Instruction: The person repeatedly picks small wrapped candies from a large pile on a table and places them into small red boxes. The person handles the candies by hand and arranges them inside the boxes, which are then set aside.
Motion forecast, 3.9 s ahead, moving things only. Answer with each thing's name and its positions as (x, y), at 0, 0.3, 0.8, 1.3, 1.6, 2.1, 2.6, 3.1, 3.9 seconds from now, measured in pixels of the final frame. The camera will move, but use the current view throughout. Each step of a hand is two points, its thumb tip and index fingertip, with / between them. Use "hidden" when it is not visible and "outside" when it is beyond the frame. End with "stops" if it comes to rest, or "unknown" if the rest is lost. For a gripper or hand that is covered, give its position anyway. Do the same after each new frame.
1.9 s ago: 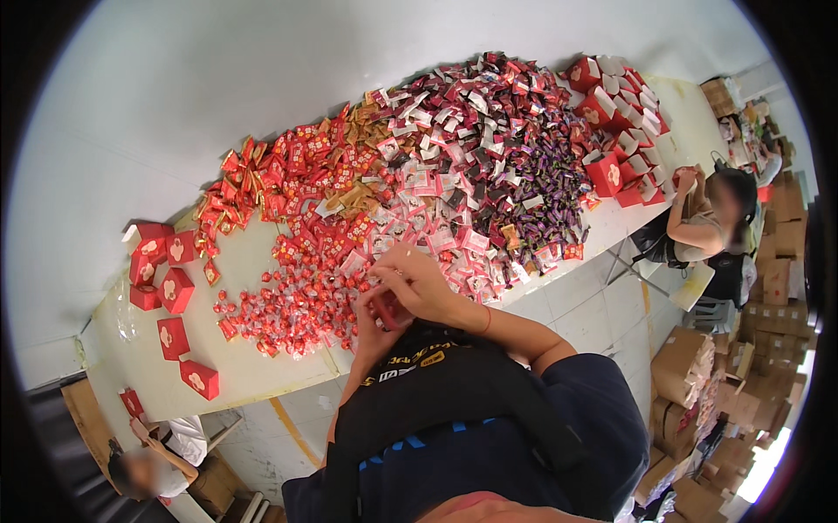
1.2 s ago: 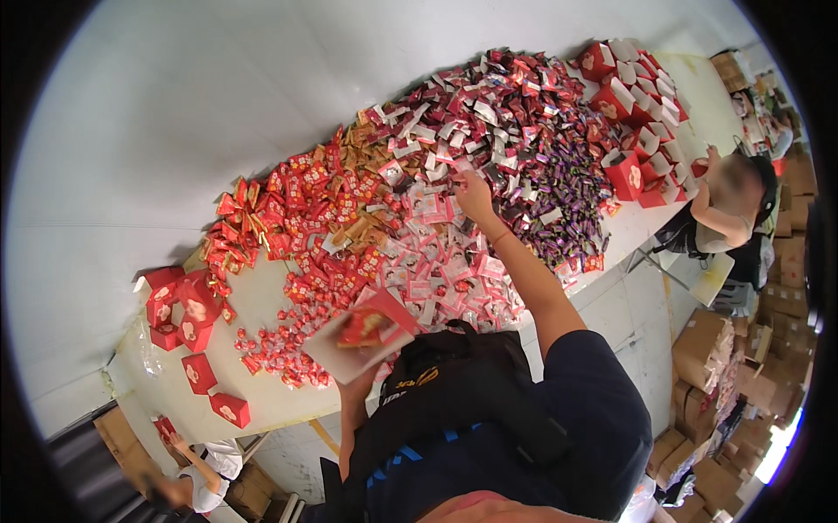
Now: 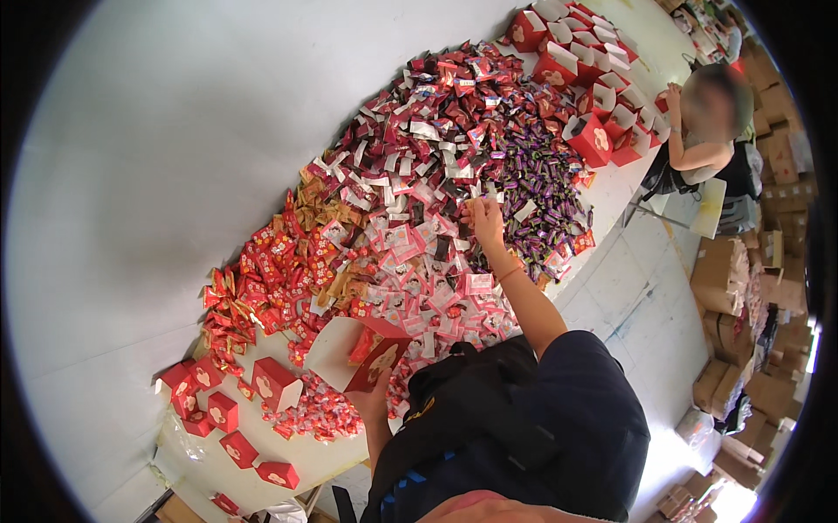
red gift box: (363, 354) (370, 349) (389, 337) (408, 304) (417, 284) (430, 319) (499, 352) (633, 195) (611, 172)
handful of red wrapped candies: (363, 346) (366, 342) (379, 330) (400, 303) (407, 285) (422, 314) hidden hidden hidden
handful of assorted wrapped candies: (471, 209) (462, 193) (524, 232) (527, 172) (500, 110) (473, 295) (484, 329) (630, 190) hidden
left hand: (388, 369)/(349, 358) (392, 366)/(350, 352) (402, 357)/(361, 340) (419, 334)/(370, 313) (426, 317)/(375, 298) (442, 331)/(391, 307) (495, 364)/(448, 324) (680, 514)/outside (342, 472)/(327, 481)
right hand: (476, 200)/(474, 204) (445, 194)/(460, 195) (523, 237)/(524, 223) (517, 173)/(521, 172) (493, 110)/(498, 101) (473, 300)/(467, 282) (534, 375)/(529, 299) (613, 200)/(629, 206) (483, 242)/(494, 214)

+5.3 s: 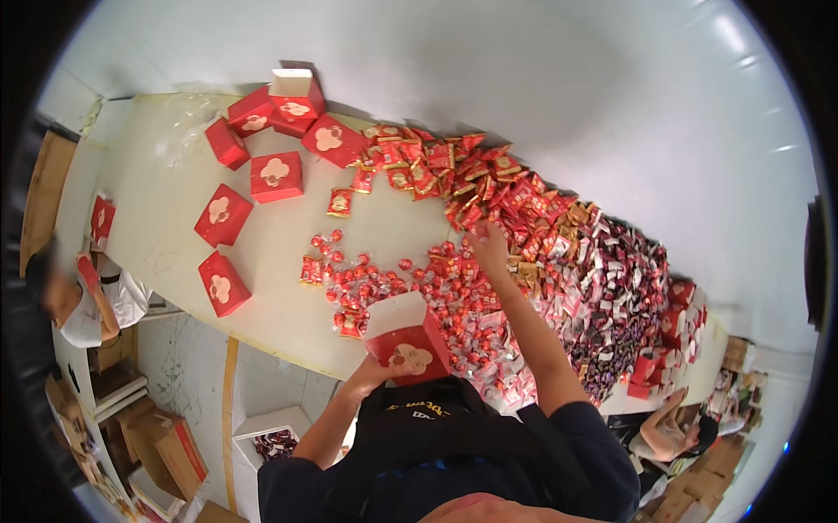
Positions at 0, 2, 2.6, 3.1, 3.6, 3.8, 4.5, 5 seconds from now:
red gift box: (406, 344) (414, 359) (447, 354) (454, 373) (473, 379) (480, 359) (480, 359) (494, 329)
handful of red wrapped candies: (479, 231) (497, 323) (522, 370) (495, 381) (505, 401) (487, 365) (484, 355) (500, 324)
left hand: (411, 370)/(409, 338) (421, 389)/(415, 358) (440, 379)/(431, 340) (456, 396)/(452, 356) (477, 405)/(482, 366) (483, 391)/(480, 358) (495, 387)/(481, 361) (505, 358)/(495, 329)
right hand: (467, 237)/(480, 223) (491, 332)/(497, 310) (520, 354)/(511, 359) (488, 394)/(498, 373) (523, 398)/(526, 394) (561, 378)/(562, 374) (555, 246)/(557, 242) (579, 272)/(584, 274)

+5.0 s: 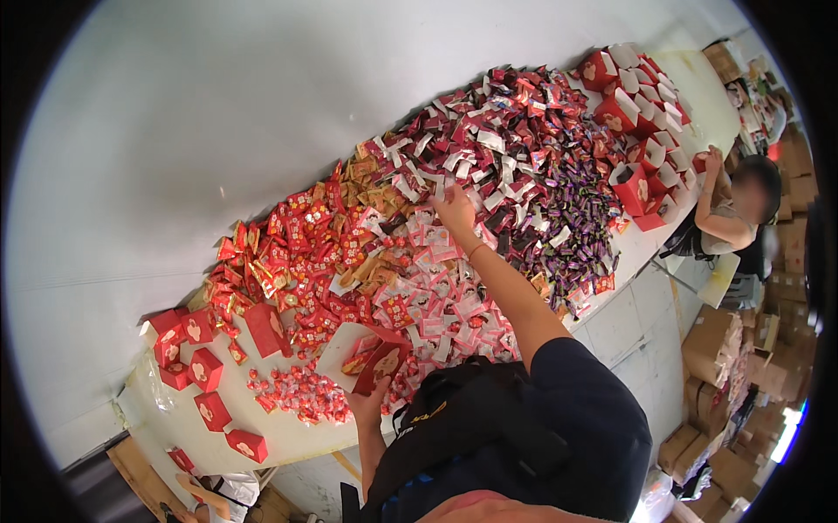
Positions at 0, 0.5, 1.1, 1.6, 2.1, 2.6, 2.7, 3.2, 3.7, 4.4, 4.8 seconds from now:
red gift box: (365, 360) (395, 352) (431, 339) (465, 321) (450, 356) (452, 377) (448, 379) (438, 394) (481, 408) (474, 400) (473, 398)
handful of red wrapped candies: (360, 356) (389, 346) (425, 334) (458, 316) (445, 352) (446, 374) (443, 377) (430, 394) (473, 417) (469, 396) (471, 393)
handful of assorted wrapped candies: (441, 195) (486, 228) (554, 168) (566, 177) (566, 284) (577, 307) (577, 311) (546, 290) (528, 305) (542, 297) (554, 299)
left hand: (388, 380)/(363, 361) (409, 377)/(384, 356) (452, 362)/(416, 343) (482, 342)/(460, 325) (472, 378)/(451, 365) (466, 400)/(450, 386) (463, 403)/(445, 388) (457, 414)/(423, 394) (488, 415)/(448, 406) (492, 412)/(452, 391) (489, 411)/(453, 387)
right hand: (435, 199)/(447, 191) (484, 218)/(483, 214) (553, 170)/(552, 160) (565, 174)/(568, 177) (570, 274)/(561, 262) (588, 291)/(575, 277) (588, 294)/(577, 281) (545, 292)/(543, 296) (525, 280)/(523, 290) (562, 266)/(541, 268) (593, 263)/(541, 257)

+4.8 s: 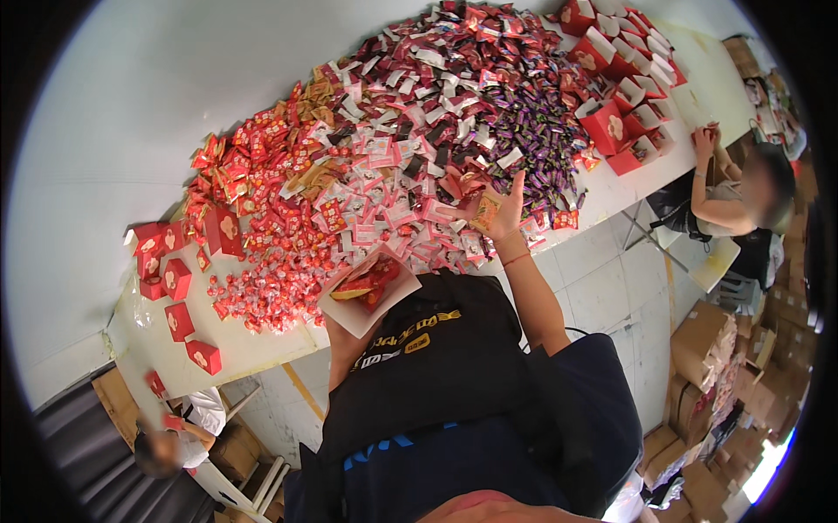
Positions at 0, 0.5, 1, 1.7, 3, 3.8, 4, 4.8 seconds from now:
red gift box: (369, 290) (369, 290) (370, 284) (378, 255) (377, 242) (430, 271) (425, 286) (418, 296)
handful of red wrapped candies: (367, 284) (367, 284) (368, 279) (374, 254) (374, 242) (413, 269) (417, 279) hidden
handful of assorted wrapped candies: (482, 207) (488, 209) (502, 189) (496, 176) (485, 167) (547, 282) (469, 297) (426, 289)
left hand: (386, 310)/(349, 274) (382, 309)/(352, 276) (384, 312)/(352, 277) (386, 286)/(357, 255) (384, 273)/(360, 237) (431, 295)/(397, 249) (441, 306)/(407, 256) (438, 312)/(404, 261)
right hand: (528, 171)/(466, 160) (541, 180)/(480, 160) (514, 172)/(506, 171) (524, 149)/(496, 152) (487, 158)/(490, 147) (571, 240)/(555, 222) (492, 263)/(480, 252) (458, 312)/(448, 243)

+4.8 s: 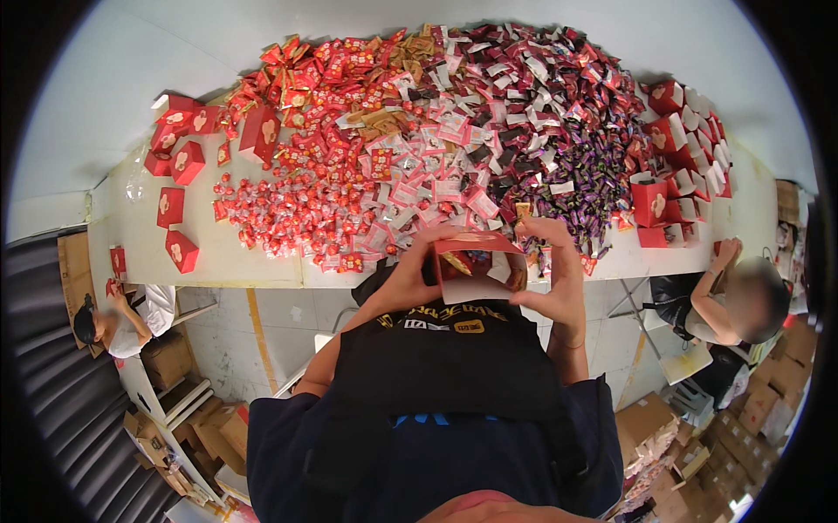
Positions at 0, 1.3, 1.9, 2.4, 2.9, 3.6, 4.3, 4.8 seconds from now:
red gift box: (478, 267) (503, 278) (485, 269) (542, 251) (629, 261) (640, 231) stops
handful of assorted wrapped candies: (474, 265) hidden (469, 276) (524, 253) hidden hidden hidden hidden
left hand: (464, 293)/(457, 232) (461, 297)/(486, 286) (446, 285)/(442, 228) (445, 272)/(453, 231) (426, 258)/(432, 234) (421, 259)/(423, 238) (433, 249)/(437, 228) (387, 232)/(385, 222)
right hand: (504, 297)/(523, 230) (480, 300)/(501, 258) (467, 297)/(485, 243) (522, 282)/(544, 256) (610, 266)/(630, 272) (589, 237)/(599, 236) (601, 231)/(605, 227) (627, 241)/(634, 240)

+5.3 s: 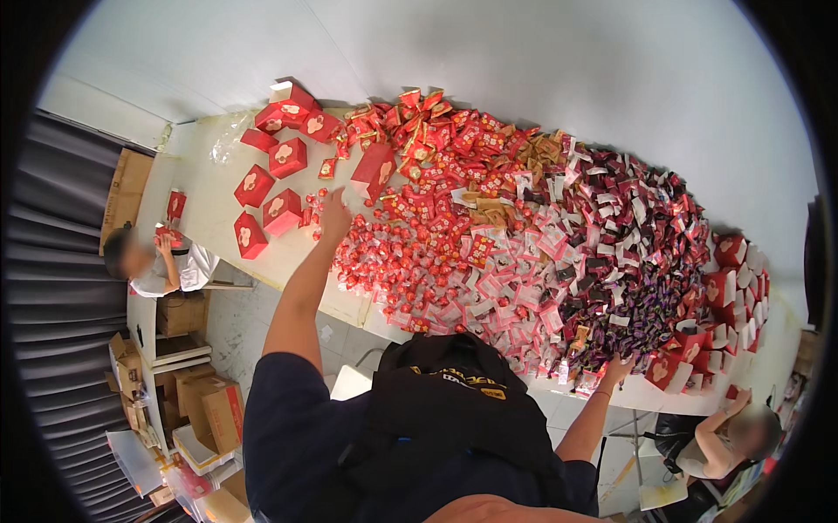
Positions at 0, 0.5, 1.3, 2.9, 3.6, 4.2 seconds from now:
red gift box: (373, 169) (408, 240) (345, 265) (374, 273) (487, 329) (477, 295)
handful of red wrapped candies: hidden hidden (410, 158) (525, 296) (521, 341) (479, 295)
left hand: (344, 213)/(340, 192) (377, 224)/(378, 214) (339, 267)/(334, 261) (362, 283)/(356, 266) (489, 362)/(485, 316) (484, 323)/(463, 287)
right hand: (619, 350)/(635, 349) (404, 263)/(427, 209) (405, 166)/(416, 148) (527, 300)/(532, 295) (487, 355)/(512, 316) (504, 301)/(504, 294)

